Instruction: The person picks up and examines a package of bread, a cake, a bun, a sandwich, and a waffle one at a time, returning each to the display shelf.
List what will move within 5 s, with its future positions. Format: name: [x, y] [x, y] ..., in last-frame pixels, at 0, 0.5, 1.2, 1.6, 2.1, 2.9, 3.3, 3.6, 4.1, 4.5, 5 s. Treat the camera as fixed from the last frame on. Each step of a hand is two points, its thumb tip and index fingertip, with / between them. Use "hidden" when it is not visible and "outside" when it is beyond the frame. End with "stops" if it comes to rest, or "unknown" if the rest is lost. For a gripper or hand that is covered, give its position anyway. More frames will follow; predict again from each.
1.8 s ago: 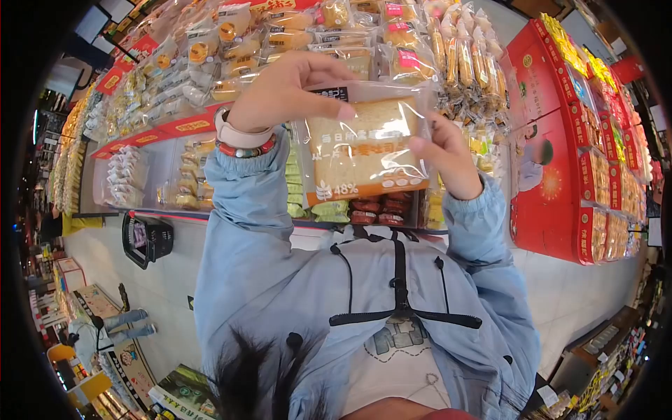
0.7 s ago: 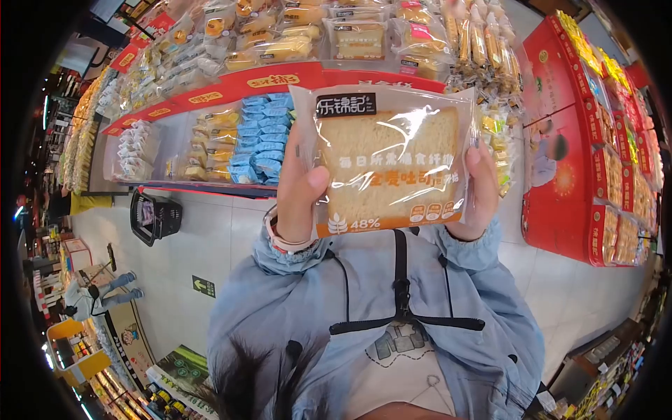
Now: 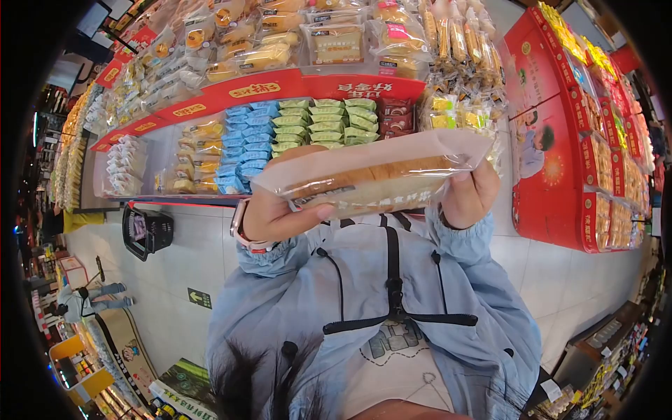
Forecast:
packaged toast bread slice: [373, 176] [366, 151] [400, 162] [399, 163] [391, 166] [390, 149] [388, 127] [380, 92] [335, 34] [343, 45] [343, 48]
left hand: [326, 210]/[335, 162] [333, 183]/[338, 158] [342, 167]/[347, 119] [340, 174]/[342, 118] [328, 182]/[332, 121] [336, 163]/[345, 106] [337, 135]/[327, 92] [352, 122]/[368, 94] [309, 36]/[317, 27] [341, 47]/[342, 30] [347, 47]/[348, 37]
right hand: [451, 172]/[444, 142] [457, 149]/[450, 108] [449, 157]/[449, 115] [450, 161]/[450, 117] [439, 167]/[443, 117] [438, 150]/[434, 110] [436, 120]/[429, 95] [420, 84]/[406, 77] [428, 78]/[414, 67] [404, 63]/[398, 50] [416, 72]/[411, 62]

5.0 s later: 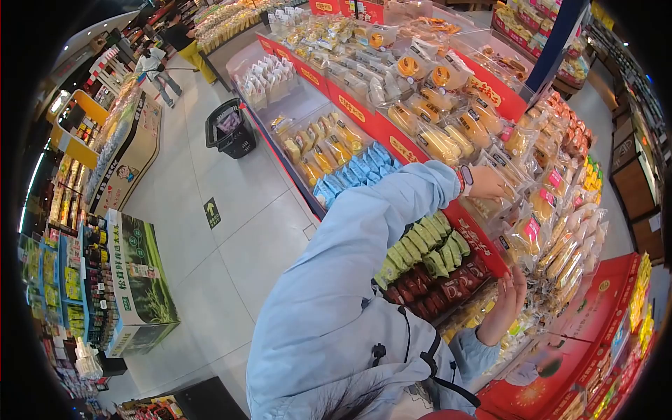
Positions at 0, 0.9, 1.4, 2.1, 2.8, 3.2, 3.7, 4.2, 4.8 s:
packaged toast bread slice: [491, 202] [484, 187] stops
left hand: [495, 203]/[502, 197] [424, 152]/[435, 130] [423, 149]/[440, 135] [409, 101]/[421, 91] [391, 112]/[405, 101] [394, 113]/[407, 102] [391, 111]/[403, 103] [392, 111]/[405, 102] [396, 112]/[410, 102]
right hand: [513, 281]/[518, 268] [471, 272]/[479, 260] [399, 192]/[411, 185] [443, 157]/[452, 139] [445, 148]/[449, 147] [436, 147]/[438, 151] [425, 104]/[442, 103] [445, 150]/[456, 147] [445, 149]/[459, 140]

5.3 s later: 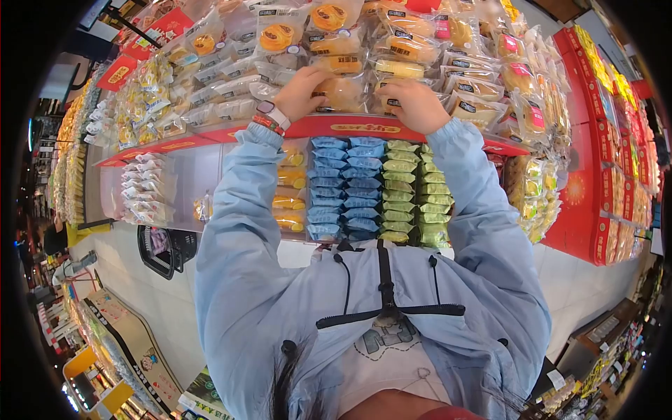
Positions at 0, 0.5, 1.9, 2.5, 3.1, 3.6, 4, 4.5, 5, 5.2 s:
oblong cake in clear wrapper: [410, 48] [410, 48] [410, 48] [410, 48] [401, 39] [401, 148] [398, 314] [409, 339] [401, 338] [407, 324]
left hand: [324, 99]/[332, 77] [326, 103]/[334, 84] [347, 110]/[335, 84] [350, 109]/[338, 74] [354, 118]/[350, 73] [321, 151]/[342, 89] [335, 332]/[354, 244] [369, 360]/[375, 295] [332, 349]/[334, 247] [376, 329]/[360, 253]
right hand: [395, 109]/[382, 92] [360, 62]/[354, 53] [337, 72]/[318, 57] [354, 51]/[340, 38] [428, 46]/[424, 23] [467, 127]/[465, 85] [491, 281]/[494, 241] [471, 318]/[485, 271] [424, 313]/[451, 282] [443, 297]/[454, 265]

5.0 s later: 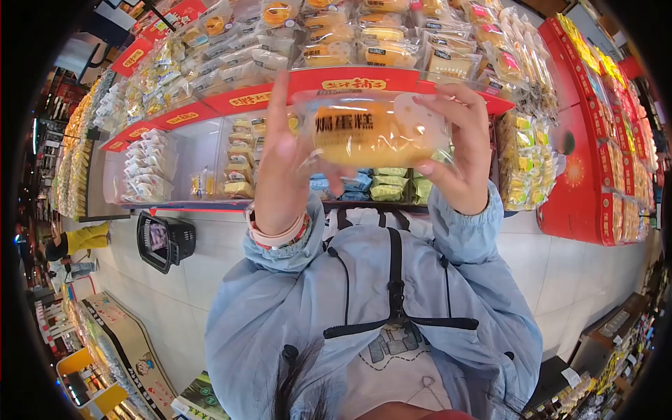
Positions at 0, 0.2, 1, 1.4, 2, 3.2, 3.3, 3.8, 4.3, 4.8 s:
oblong cake in clear wrapper: [373, 130] [381, 129] [345, 156] [353, 162] [355, 165] [377, 12] [378, 14] [383, 16] stops
left hand: [286, 131]/[306, 81] [349, 154]/[331, 91] [284, 98]/[326, 109] [357, 70]/[359, 111] [378, 82]/[367, 119] [307, 62]/[304, 41] [312, 69]/[311, 50] [372, 37]/[360, 13] [394, 36]/[390, 9] [396, 38]/[389, 10]
right hand: [409, 163]/[426, 103] [426, 132]/[431, 110] [396, 174]/[402, 186] [373, 225]/[367, 229] [368, 229]/[366, 232] [384, 19]/outside [386, 22]/outside outside outside outside

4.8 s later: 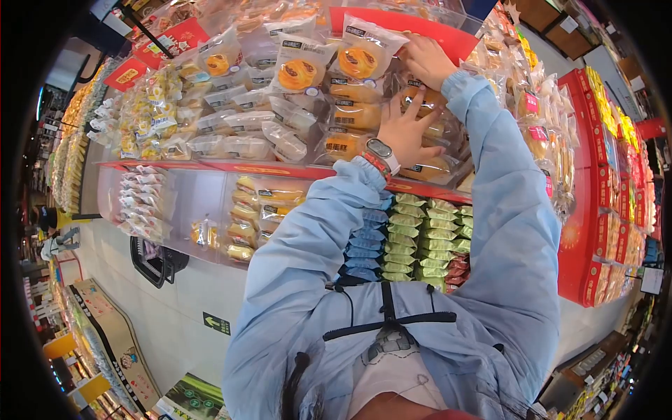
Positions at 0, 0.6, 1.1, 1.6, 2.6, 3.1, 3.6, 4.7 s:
round bun in frosted printed bag: [363, 55] [353, 59] [412, 27] [500, 110] [537, 241] [529, 272] [460, 368] [465, 388]
left hand: [439, 149]/[442, 108] [431, 139]/[427, 108] [322, 84]/[277, 53] [311, 80]/[258, 64] [350, 63]/[356, 38] [409, 163]/[376, 84] [436, 379]/[440, 385] [437, 399]/[444, 400]
right hand: [404, 59]/[401, 32] [362, 58]/[373, 39] [437, 33]/[444, 22] [498, 99]/[485, 78] [551, 210]/[543, 199] [545, 234]/[532, 220] [492, 357]/[456, 359] [484, 376]/[452, 378]

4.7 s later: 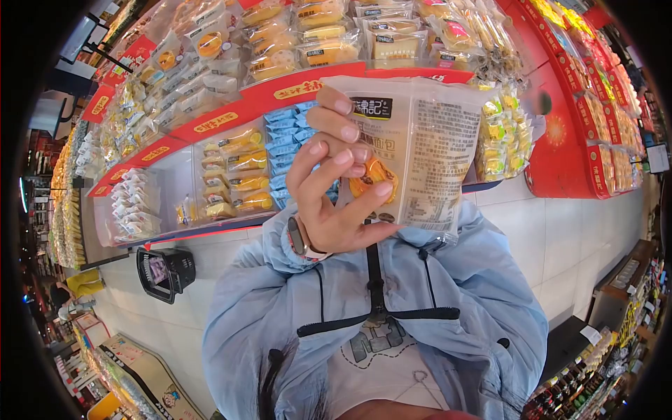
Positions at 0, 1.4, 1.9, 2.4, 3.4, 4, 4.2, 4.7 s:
round bun in frosted printed bag: [407, 155] [410, 160] [394, 112] [393, 159] [356, 185] [355, 191] [356, 189] [305, 184]
left hand: [399, 221]/[387, 187] [401, 221]/[377, 179] [380, 177]/[361, 96] [385, 196]/[346, 124] [347, 206]/[276, 128] [324, 210]/[294, 166] [324, 208]/[296, 168] [264, 186]/[247, 158]
right hand: [402, 102]/[348, 111] [419, 113]/[340, 105] [441, 60]/[408, 44] [440, 141]/[394, 103] [308, 160]/[296, 164] [308, 174]/[297, 182] [300, 162]/[291, 177] [304, 148]/[282, 159]

